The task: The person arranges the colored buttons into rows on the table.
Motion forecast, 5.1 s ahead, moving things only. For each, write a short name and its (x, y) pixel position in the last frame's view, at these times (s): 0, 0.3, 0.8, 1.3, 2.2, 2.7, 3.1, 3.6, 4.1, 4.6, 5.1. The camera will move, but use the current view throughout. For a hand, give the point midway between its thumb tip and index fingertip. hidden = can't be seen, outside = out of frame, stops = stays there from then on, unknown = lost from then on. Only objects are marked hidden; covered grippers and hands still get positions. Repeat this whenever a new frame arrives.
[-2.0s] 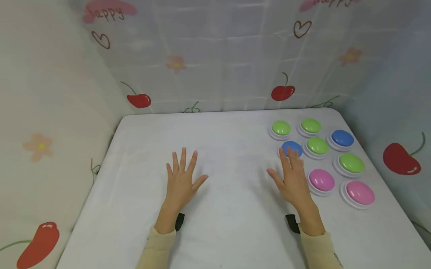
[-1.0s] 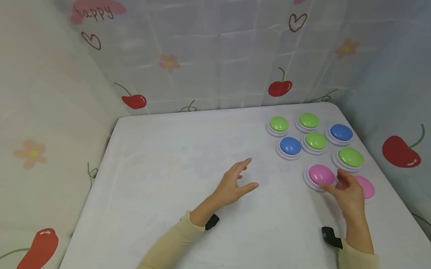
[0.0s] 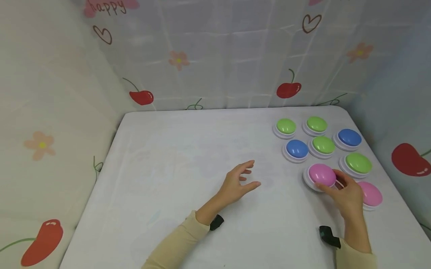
pink button with white base: (321, 176) (297, 163) (255, 153) (232, 146) (191, 135) (184, 137) stops
left hand: (259, 172) (253, 161) (241, 150) (225, 146) (188, 136) (181, 138) (182, 140) (182, 141) (182, 141) (180, 140) (192, 136)
right hand: (327, 175) (303, 162) (260, 153) (236, 146) (194, 135) (187, 136) (188, 138) (188, 139) (188, 139) (191, 139) (213, 141)

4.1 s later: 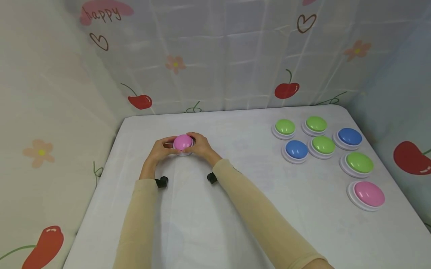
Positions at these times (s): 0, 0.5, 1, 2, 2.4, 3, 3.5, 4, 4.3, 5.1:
blue button with white base: (296, 150) (296, 150) (296, 150) (296, 150) (296, 150) (295, 150) (296, 150) (287, 148) (269, 146) (233, 143)
left hand: (181, 144) (179, 143) (190, 139) (235, 165) (235, 166) (235, 167) (237, 167) (240, 155) (243, 148) (229, 144)
right hand: (187, 142) (190, 141) (211, 144) (304, 144) (308, 148) (302, 151) (302, 151) (294, 149) (276, 147) (238, 143)

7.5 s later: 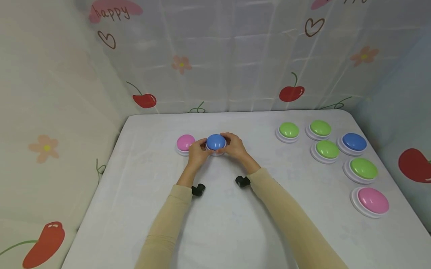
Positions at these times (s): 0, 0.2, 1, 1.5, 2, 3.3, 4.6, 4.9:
green button with white base: (288, 131) (288, 131) (288, 131) (288, 131) (289, 130) (287, 134) (252, 140) (248, 140)
left hand: (212, 145) (212, 144) (218, 145) (247, 161) (246, 161) (247, 150) (249, 143) (244, 143)
right hand: (220, 143) (220, 143) (238, 137) (291, 125) (296, 130) (292, 135) (257, 142) (252, 141)

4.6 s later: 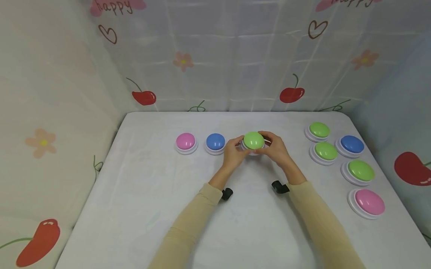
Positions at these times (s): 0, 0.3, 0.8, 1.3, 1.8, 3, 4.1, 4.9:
left hand: (249, 143) (244, 143) (242, 143) (241, 144) (242, 144) (262, 162) (281, 182) (282, 185)
right hand: (258, 142) (252, 141) (250, 141) (250, 142) (250, 142) (315, 159) (378, 195) (375, 200)

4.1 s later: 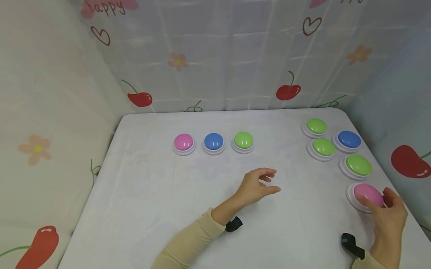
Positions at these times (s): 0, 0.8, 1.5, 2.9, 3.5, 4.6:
pink button with white base: (367, 197) (368, 196) (363, 191) (279, 146) (275, 139) (273, 139)
left hand: (280, 180) (281, 182) (277, 178) (273, 147) (270, 140) (269, 142)
right hand: (376, 190) (373, 194) (368, 187) (282, 145) (278, 138) (276, 139)

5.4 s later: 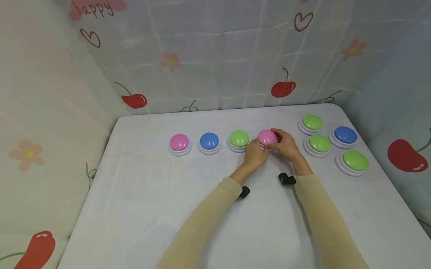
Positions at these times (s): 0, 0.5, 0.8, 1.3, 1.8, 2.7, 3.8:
green button with white base: (319, 144) (319, 144) (319, 144) (319, 144) (319, 145) (316, 143) (239, 155)
left hand: (264, 143) (265, 145) (269, 149) (277, 161) (274, 164) (270, 163) (234, 155)
right hand: (271, 137) (279, 137) (299, 138) (329, 140) (326, 143) (321, 144) (243, 155)

